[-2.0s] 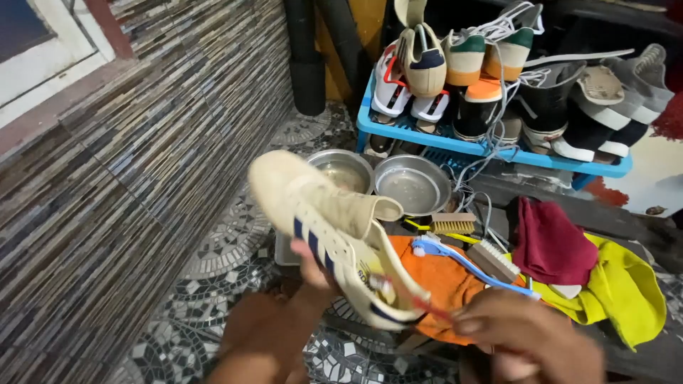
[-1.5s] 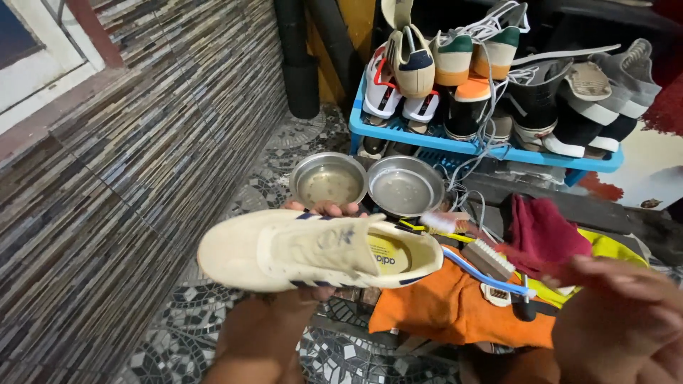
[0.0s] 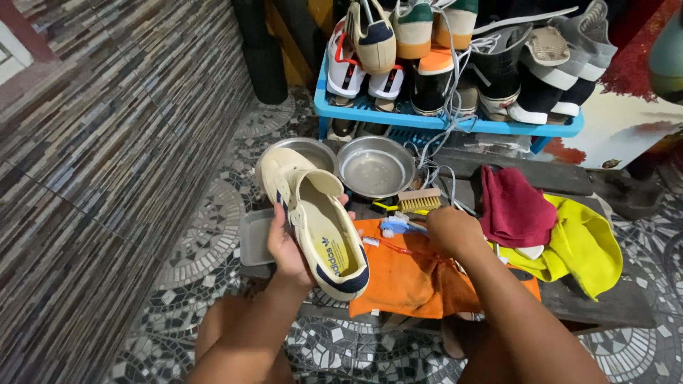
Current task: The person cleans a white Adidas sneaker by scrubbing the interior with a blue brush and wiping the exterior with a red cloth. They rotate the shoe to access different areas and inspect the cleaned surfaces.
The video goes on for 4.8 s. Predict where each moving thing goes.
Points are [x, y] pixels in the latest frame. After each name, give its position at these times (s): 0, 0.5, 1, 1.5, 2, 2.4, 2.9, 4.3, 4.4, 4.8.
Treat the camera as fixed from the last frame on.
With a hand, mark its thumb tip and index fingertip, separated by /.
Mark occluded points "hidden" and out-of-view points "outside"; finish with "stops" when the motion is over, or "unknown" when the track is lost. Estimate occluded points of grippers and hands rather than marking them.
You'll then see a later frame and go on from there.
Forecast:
cream Adidas sneaker with navy stripes: [314, 222] [298, 215] [326, 275] [371, 269] [350, 237] [344, 233] [334, 229] [345, 245] stops
blue double-ended brush: [414, 227] [465, 187] [471, 226] [475, 229] hidden hidden [538, 288] [438, 134] [446, 129] [456, 146]
left hand: [275, 204]/[326, 188] [276, 229]/[288, 169] [299, 235]/[323, 190] [331, 213]/[400, 227] [321, 214]/[361, 208] [318, 204]/[353, 206] [297, 213]/[330, 199] [316, 204]/[335, 202] [313, 206]/[332, 200] [313, 197]/[348, 189]
right hand: [432, 243]/[438, 235] [456, 194]/[458, 207] [404, 210]/[433, 198] [425, 197]/[449, 197] [431, 235]/[437, 197] [414, 272]/[412, 271] [503, 247]/[477, 180] [405, 155]/[402, 159] [422, 147]/[411, 152] [428, 156]/[417, 159]

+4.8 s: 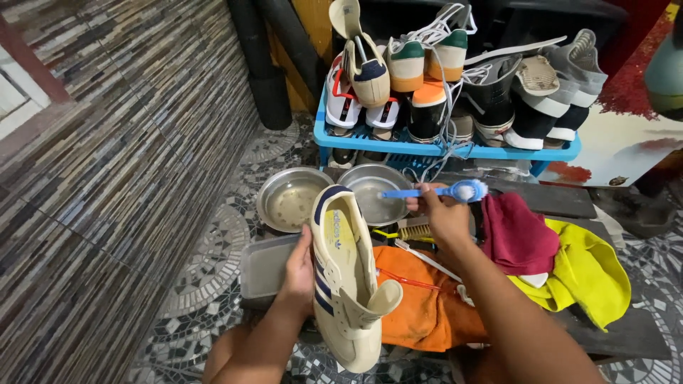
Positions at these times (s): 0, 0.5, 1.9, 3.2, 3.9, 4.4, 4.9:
cream Adidas sneaker with navy stripes: [346, 279] [342, 288] [354, 311] stops
blue double-ended brush: [435, 192] [437, 200] [453, 271] [450, 267] [449, 275] [451, 276] [445, 281]
left hand: [311, 229]/[346, 219] [302, 233]/[342, 218] [340, 259]/[354, 229] [339, 251]/[359, 230] [326, 245]/[343, 219] [330, 247]/[348, 221] [346, 271]/[354, 245]
right hand: [424, 185]/[414, 187] [414, 195]/[407, 196] [405, 273]/[403, 261] [402, 260]/[405, 252] [409, 290]/[406, 275] [396, 286]/[402, 276] [394, 278]/[398, 272]

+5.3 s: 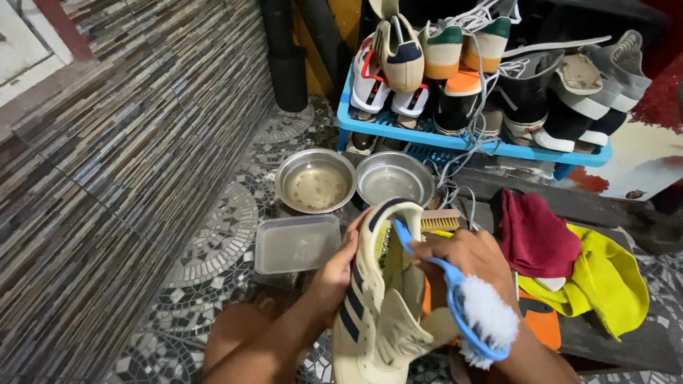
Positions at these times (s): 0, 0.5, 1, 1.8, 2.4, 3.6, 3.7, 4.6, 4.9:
blue double-ended brush: [455, 279] [489, 259] [456, 265] [478, 266] [464, 284] [458, 300] [460, 297] [472, 282] [456, 259]
left hand: [357, 230]/[379, 210] [359, 238]/[393, 244] [359, 232]/[375, 208] [364, 236]/[382, 212] [342, 264]/[382, 231] [353, 234]/[376, 208] [351, 232]/[376, 209] [361, 238]/[383, 219] [361, 233]/[380, 213]
right hand: [423, 254]/[420, 249] [431, 262]/[437, 253] [413, 253]/[423, 249] [442, 260]/[441, 254] [419, 261]/[414, 268] [408, 268]/[411, 271] [423, 284]/[411, 275] [430, 262]/[427, 270] [428, 263]/[425, 245]

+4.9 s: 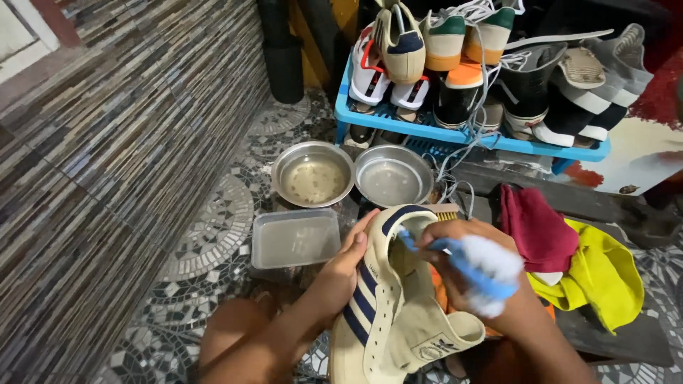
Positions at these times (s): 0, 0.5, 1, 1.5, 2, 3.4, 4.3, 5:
blue double-ended brush: [459, 256] [483, 261] [507, 248] [471, 289] [473, 268] [448, 284] [468, 288] [497, 251]
left hand: [362, 229]/[380, 209] [344, 270]/[389, 233] [364, 234]/[405, 235] [359, 229]/[381, 206] [354, 226]/[371, 201] [363, 232]/[405, 237] [360, 231]/[394, 221] [359, 228]/[371, 197]
right hand: [430, 260]/[427, 242] [440, 246]/[429, 246] [448, 244]/[451, 238] [430, 267]/[419, 274] [438, 270]/[427, 259] [405, 267]/[410, 260] [418, 271]/[418, 274] [447, 260]/[446, 254]

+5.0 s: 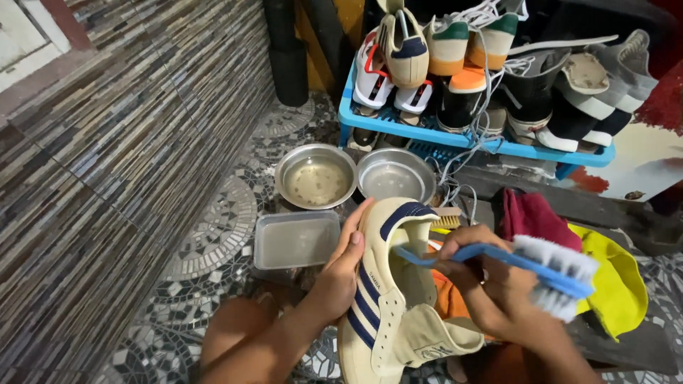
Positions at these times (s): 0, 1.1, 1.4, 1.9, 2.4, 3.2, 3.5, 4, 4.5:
cream Adidas sneaker with navy stripes: [384, 294] [369, 296] [374, 295] [378, 296] [383, 294] [367, 292] [360, 287] [341, 255] [358, 270]
blue double-ended brush: [497, 254] [498, 297] [519, 251] [426, 300] [539, 246] [452, 321] [564, 249] [454, 213] [443, 253]
left hand: [360, 229]/[373, 199] [354, 241]/[394, 248] [358, 252]/[388, 243] [360, 231]/[377, 206] [357, 230]/[376, 198] [348, 240]/[385, 247] [337, 224]/[380, 229] [309, 196]/[332, 187] [335, 211]/[362, 202]
right hand: [448, 262]/[446, 256] [437, 272]/[432, 276] [446, 259]/[445, 252] [397, 263]/[405, 260] [466, 267]/[475, 277] [426, 301]/[406, 292] [514, 244]/[522, 245] [450, 247]/[457, 235] [429, 240]/[438, 231]

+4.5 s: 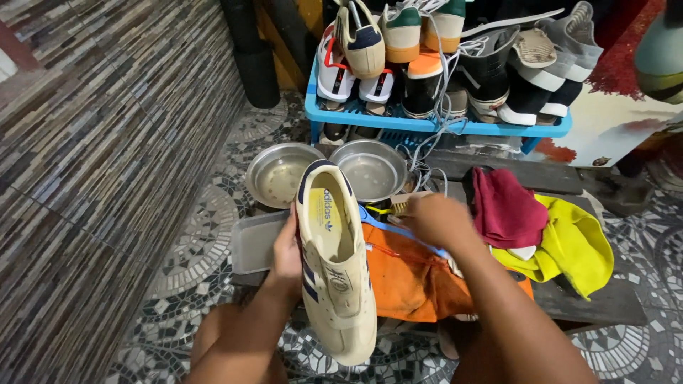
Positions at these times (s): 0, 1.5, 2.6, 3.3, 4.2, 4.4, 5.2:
cream Adidas sneaker with navy stripes: [335, 262] [349, 266] [352, 255] [356, 255] [346, 260] [341, 264] [355, 264]
red cloth: [508, 209] [390, 233] [418, 284] [389, 327] [369, 264] [374, 252] [401, 320]
left hand: [305, 207]/[333, 195] [312, 230]/[318, 185] [312, 289]/[291, 234] [318, 290]/[297, 246] [301, 239]/[308, 190] [305, 231]/[313, 182] [327, 252]/[320, 200]
right hand: [406, 225]/[414, 216] [379, 275]/[383, 246] [423, 307]/[407, 281] [378, 290]/[366, 260] [375, 319]/[380, 303] [370, 292]/[344, 244] [367, 285]/[383, 281]

